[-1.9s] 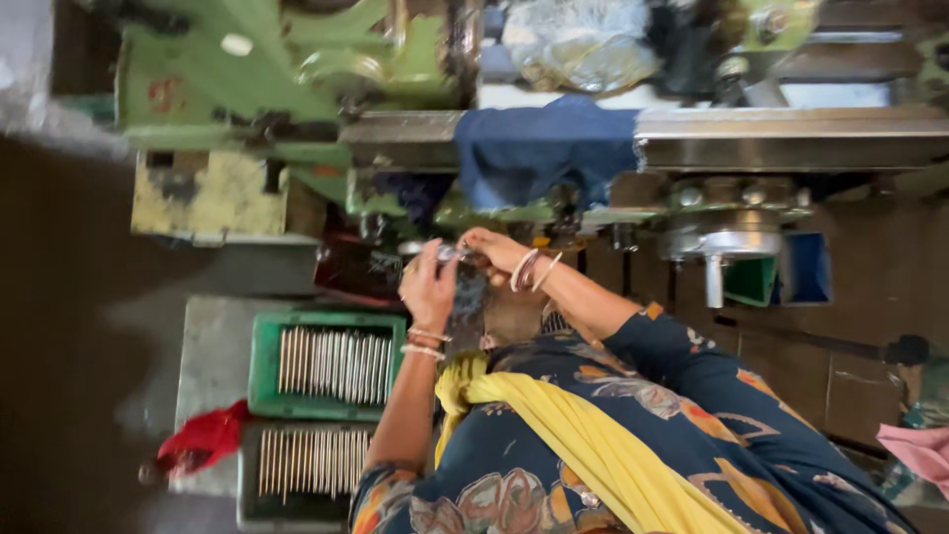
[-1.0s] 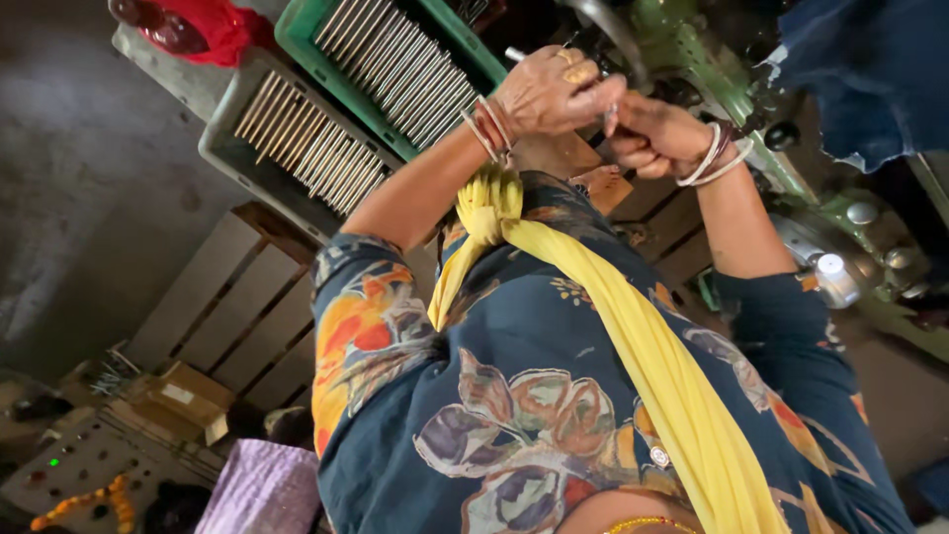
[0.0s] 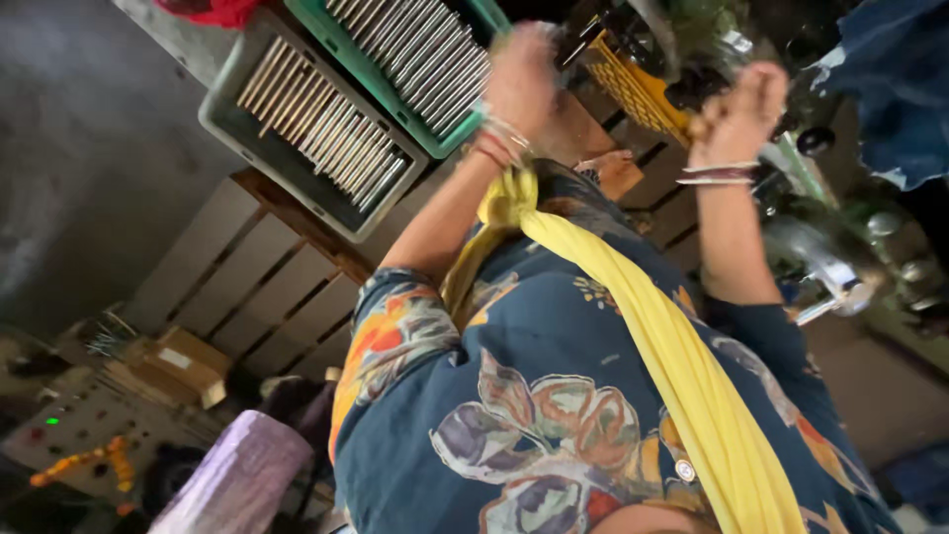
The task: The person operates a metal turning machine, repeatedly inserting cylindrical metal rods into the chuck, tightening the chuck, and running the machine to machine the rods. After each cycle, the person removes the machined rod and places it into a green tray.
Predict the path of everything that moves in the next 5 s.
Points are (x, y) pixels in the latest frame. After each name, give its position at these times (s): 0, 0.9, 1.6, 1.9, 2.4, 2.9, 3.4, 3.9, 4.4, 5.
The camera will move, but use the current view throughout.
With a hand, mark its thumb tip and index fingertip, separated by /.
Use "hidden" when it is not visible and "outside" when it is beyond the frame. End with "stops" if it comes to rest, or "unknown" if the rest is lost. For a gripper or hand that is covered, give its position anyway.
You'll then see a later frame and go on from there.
steel rod: (519, 71) (450, 104) (465, 97) (474, 98) (462, 130) (462, 130) (462, 130) hidden hidden hidden
metal ring clamp (driving dog): (737, 49) (737, 122) (726, 131) (724, 138) (734, 175) (743, 177) (737, 163) (724, 137) (728, 140) (714, 135)
small metal key wrench: (708, 113) (747, 140) (739, 149) (737, 155) (747, 189) (748, 194) (747, 179) (734, 152) (734, 158) (721, 152)
left hand: (542, 48)/(546, 22) (477, 55)/(455, 70) (492, 114)/(464, 68) (497, 119)/(472, 58) (416, 40)/(406, 3) (438, 37)/outside (414, 64)/(416, 36) (439, 67)/(434, 43) (401, 188)/(370, 192) (423, 189)/(420, 185)
right hand: (758, 70)/(754, 75) (756, 144)/(745, 149) (747, 151)/(735, 159) (743, 155)/(732, 163) (763, 188)/(752, 196) (764, 195)/(751, 202) (755, 178)/(745, 186) (743, 150)/(732, 157) (742, 155)/(730, 163) (730, 150)/(718, 158)

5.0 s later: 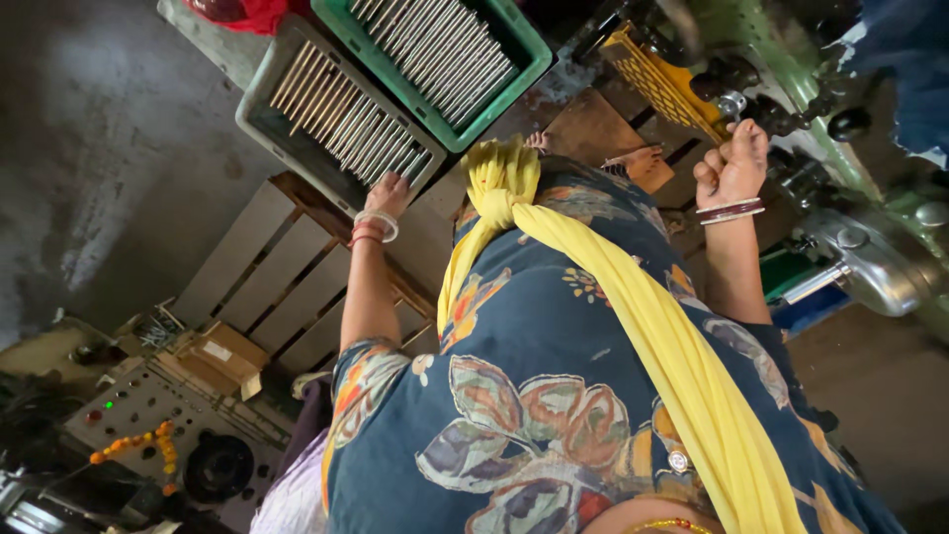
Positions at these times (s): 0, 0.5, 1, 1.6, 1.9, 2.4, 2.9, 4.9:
steel rod: (403, 169) (464, 67) (673, 101) (824, 65) outside outside outside outside
metal ring clamp (driving dog): (733, 105) (709, 78) (712, 48) (837, 81) (927, 130) outside outside outside
small metal key wrench: (740, 125) (715, 100) (726, 73) (833, 102) outside outside outside hidden
left hand: (411, 173)/(409, 169) (493, 54)/(494, 59) (707, 77)/(725, 30) (913, 101)/(893, 79) outside outside outside outside
right hand: (751, 121)/(737, 132) (720, 101)/(711, 112) (746, 69)/(726, 82) (849, 100)/(811, 110) (934, 115)/(880, 137) outside outside outside

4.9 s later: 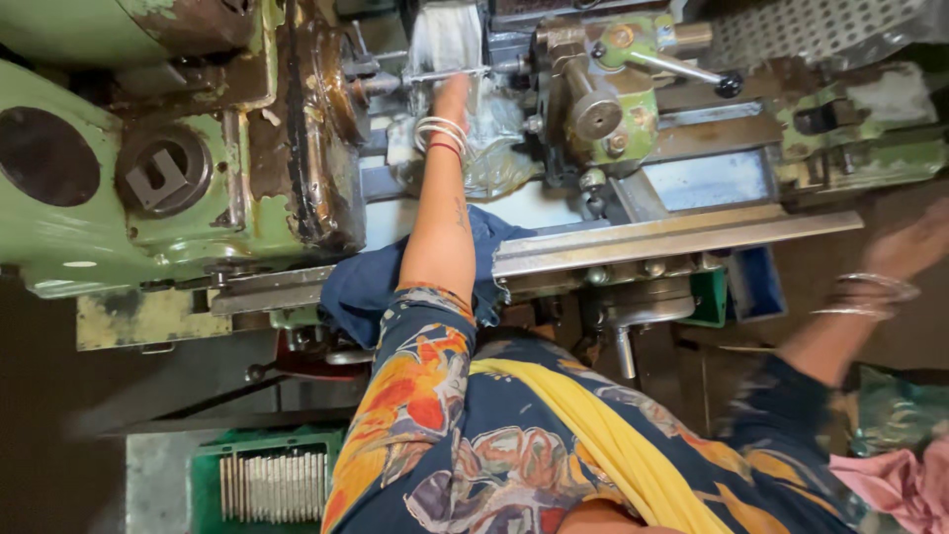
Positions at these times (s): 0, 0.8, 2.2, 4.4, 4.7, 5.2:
steel rod: (446, 107) (185, 378) (340, 420) hidden hidden hidden
steel rod: hidden hidden hidden (301, 468) (345, 442) (326, 459)
metal ring clamp (driving dog): hidden (165, 389) (314, 422) (344, 390) (340, 398) (348, 425)
small metal key wrench: hidden (523, 371) hidden (360, 393) (367, 392) (402, 394)
left hand: (464, 42)/(467, 59) (176, 376)/(163, 371) (320, 428)/(317, 416) (310, 453)/(300, 435) (336, 416)/(334, 397) (346, 436)/(330, 423)
right hand: (932, 194)/(946, 178) (516, 379)/(516, 375) (329, 398)/(334, 395) (360, 387)/(365, 399) (369, 386)/(367, 397) (366, 399)/(365, 411)

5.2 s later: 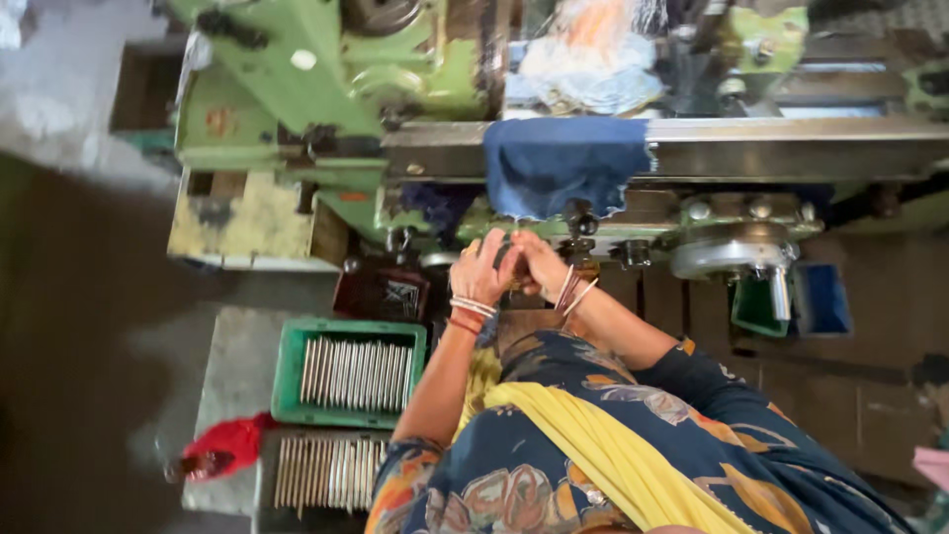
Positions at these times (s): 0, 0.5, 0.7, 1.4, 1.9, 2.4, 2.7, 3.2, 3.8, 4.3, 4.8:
steel rod: (491, 266) (491, 276) (484, 270) outside outside outside outside outside outside outside outside
metal ring clamp (driving dog): (507, 246) (527, 274) (515, 262) outside outside outside outside outside stops
small metal key wrench: (542, 251) (571, 263) (582, 267) outside outside outside outside outside outside outside outside
left hand: (517, 241)/(501, 229) (543, 263)/(522, 266) (537, 247)/(513, 256) outside outside outside outside outside outside outside outside
right hand: (519, 236)/(514, 249) (540, 263)/(538, 291) (576, 261)/(578, 273) outside outside outside outside outside outside outside outside

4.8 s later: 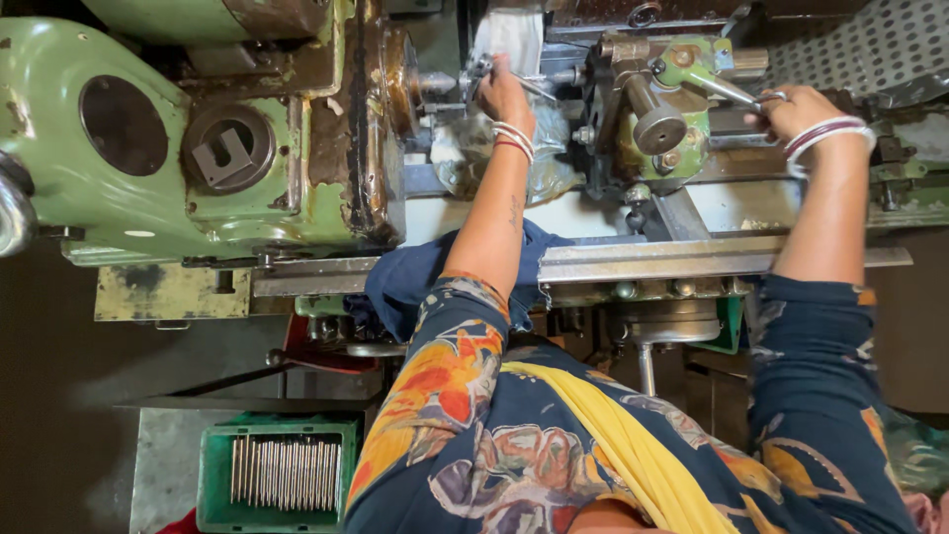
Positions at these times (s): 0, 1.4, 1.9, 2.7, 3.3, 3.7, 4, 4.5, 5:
steel rod: (519, 79) (500, 98) (538, 114) (335, 426) (279, 469) (287, 469) (278, 507) hidden hidden
metal ring clamp (driving dog): (463, 83) (501, 80) (425, 240) (327, 447) (256, 513) (216, 508) (286, 420) (312, 429) (295, 449)
metal ring clamp (driving dog): (483, 67) (454, 80) stops
small metal key wrench: (773, 98) (879, 150) (649, 265) (397, 391) (400, 367) (401, 350) (403, 338) (428, 342) (407, 357)
left hand: (489, 39)/(501, 43) (501, 51)/(503, 64) (555, 119)/(528, 104) (353, 404)/(333, 397) (352, 433)/(339, 427) (330, 421)/(314, 413) (316, 469)/(305, 458) outside outside
right hand: (765, 102)/(754, 113) (886, 168)/(899, 122) (753, 268)/(754, 266) (410, 383)/(407, 387) (361, 428)/(365, 437) (363, 382)/(370, 390) (401, 341)/(406, 341) (425, 343)/(431, 347) (406, 353)/(413, 357)

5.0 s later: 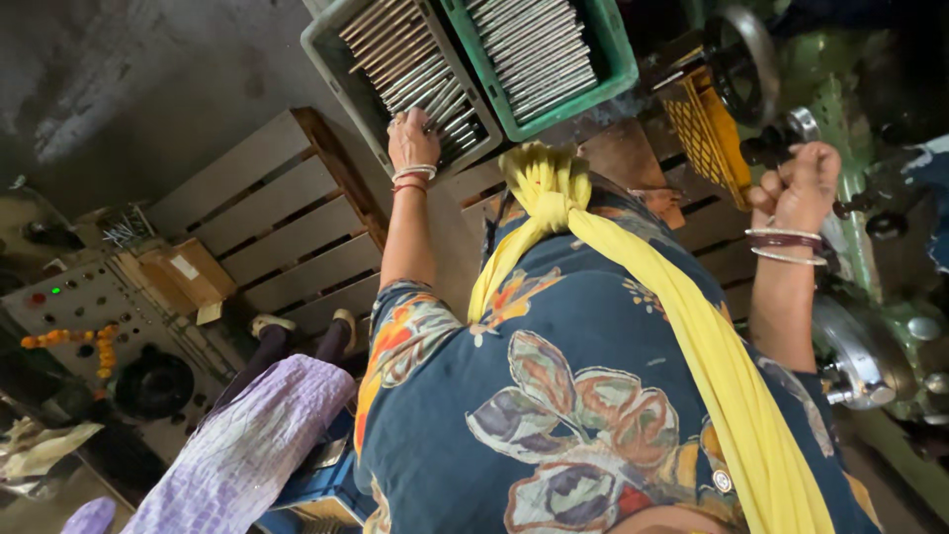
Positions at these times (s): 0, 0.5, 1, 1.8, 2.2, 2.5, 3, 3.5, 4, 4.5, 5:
steel rod: (432, 116) (440, 91) (699, 99) (787, 211) (817, 223) (823, 231) (863, 119) outside outside outside outside
metal ring clamp (driving dog): (802, 123) (798, 132) (769, 112) (864, 203) (804, 234) (768, 260) (887, 137) outside outside outside outside
small metal key wrench: (805, 145) (804, 155) (765, 138) (868, 241) (783, 242) (808, 263) (844, 292) outside outside outside outside
left hand: (440, 124)/(428, 111) (457, 85)/(450, 73) (727, 99)/(748, 78) (856, 212)/(876, 198) (834, 270)/(858, 249) (819, 294)/(813, 277) (940, 145)/(887, 133) outside outside outside outside
right hand: (816, 145)/(806, 154) (813, 154)/(800, 164) (775, 134)/(763, 141) (868, 246)/(878, 246) (796, 228)/(760, 254) (763, 238)/(726, 269) (840, 283)/(830, 280) outside outside outside outside

